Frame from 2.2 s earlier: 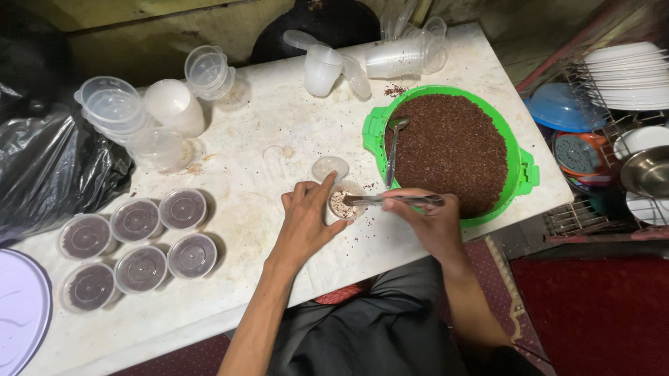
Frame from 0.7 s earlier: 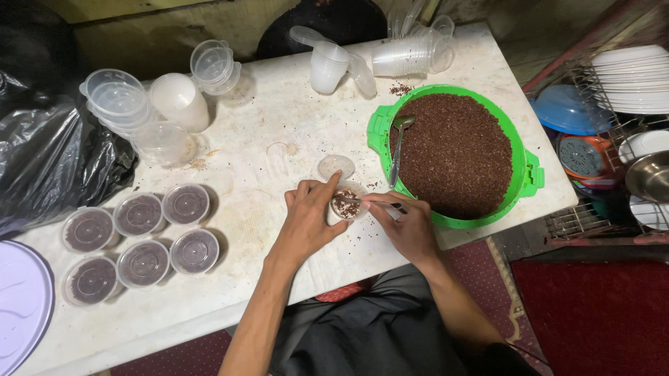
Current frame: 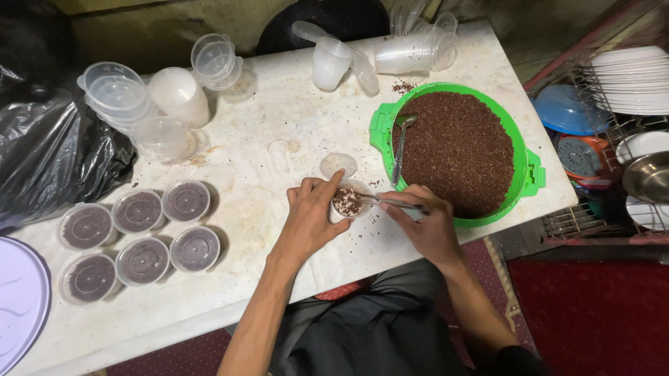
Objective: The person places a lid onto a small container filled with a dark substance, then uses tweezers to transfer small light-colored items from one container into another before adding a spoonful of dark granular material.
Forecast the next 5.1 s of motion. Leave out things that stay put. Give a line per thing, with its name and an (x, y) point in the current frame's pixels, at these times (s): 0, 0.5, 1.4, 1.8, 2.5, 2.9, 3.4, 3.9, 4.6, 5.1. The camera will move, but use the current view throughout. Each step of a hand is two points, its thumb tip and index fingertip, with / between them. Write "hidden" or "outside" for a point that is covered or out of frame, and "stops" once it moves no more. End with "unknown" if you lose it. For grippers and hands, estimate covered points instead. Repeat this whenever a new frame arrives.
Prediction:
metal tweezers: (389, 202) (387, 202) (382, 210) (381, 201) (393, 205) (478, 182) (452, 170) (466, 172) (480, 177) (399, 201)
right hand: (381, 205)/(375, 197) (377, 204)/(370, 197) (364, 207)/(354, 202) (375, 203)/(368, 197) (383, 210)/(378, 199) (467, 174)/(474, 166) (440, 171)/(444, 162) (451, 169)/(455, 169) (470, 175)/(471, 169) (390, 206)/(388, 200)

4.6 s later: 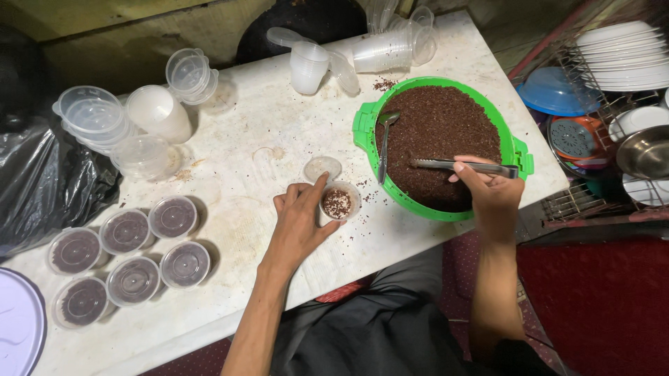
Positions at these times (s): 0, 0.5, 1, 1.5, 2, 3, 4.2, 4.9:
metal tweezers: (465, 167) (385, 198) (372, 201) (368, 204) (363, 209) (364, 212) (367, 202) (366, 207)
right hand: (455, 166)/(456, 160) (376, 204)/(374, 198) (366, 206)/(359, 199) (360, 203)/(355, 199) (353, 210)/(344, 206) (352, 210)/(344, 210) (362, 203)/(353, 198) (358, 211)/(354, 206)

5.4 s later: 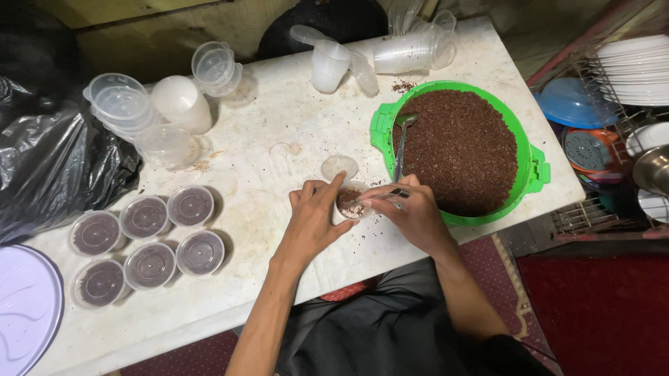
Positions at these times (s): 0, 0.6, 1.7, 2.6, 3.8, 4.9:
metal tweezers: (378, 197) (380, 200) (381, 198) (374, 198) (379, 197) (370, 210)
right hand: (363, 201)/(358, 196) (372, 206)/(370, 204) (374, 201)/(372, 197) (362, 205)/(365, 205) (373, 196)/(367, 194) (357, 207)/(349, 206)

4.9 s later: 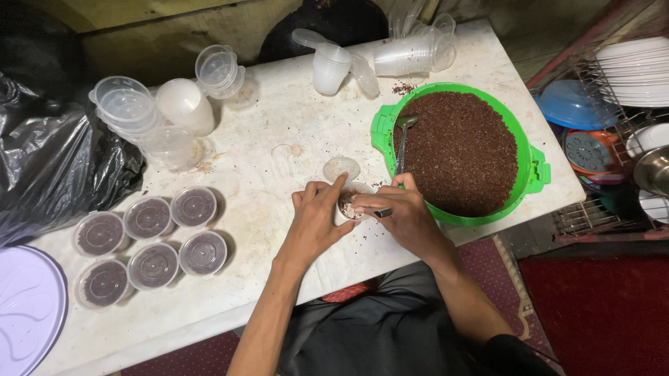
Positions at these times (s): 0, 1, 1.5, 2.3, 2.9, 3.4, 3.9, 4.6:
metal tweezers: (371, 210) (385, 199) (388, 199) (376, 207) (387, 206) (389, 204) (380, 204) (389, 208)
right hand: (358, 207)/(351, 205) (376, 200)/(368, 197) (380, 199)/(375, 195) (361, 203)/(354, 201) (373, 202)/(365, 198) (376, 203)/(370, 197) (367, 200)/(360, 197) (379, 210)/(375, 200)

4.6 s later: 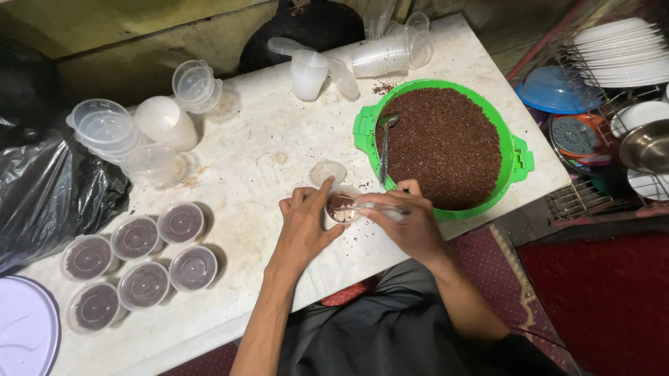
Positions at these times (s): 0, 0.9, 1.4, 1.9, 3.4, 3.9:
metal tweezers: (372, 208) (456, 176) (460, 176) (471, 173) (376, 205) (383, 204)
right hand: (363, 211)/(358, 202) (436, 180)/(450, 185) (448, 171)/(450, 183) (458, 171)/(459, 177) (369, 205)/(358, 197) (372, 205)/(362, 197)

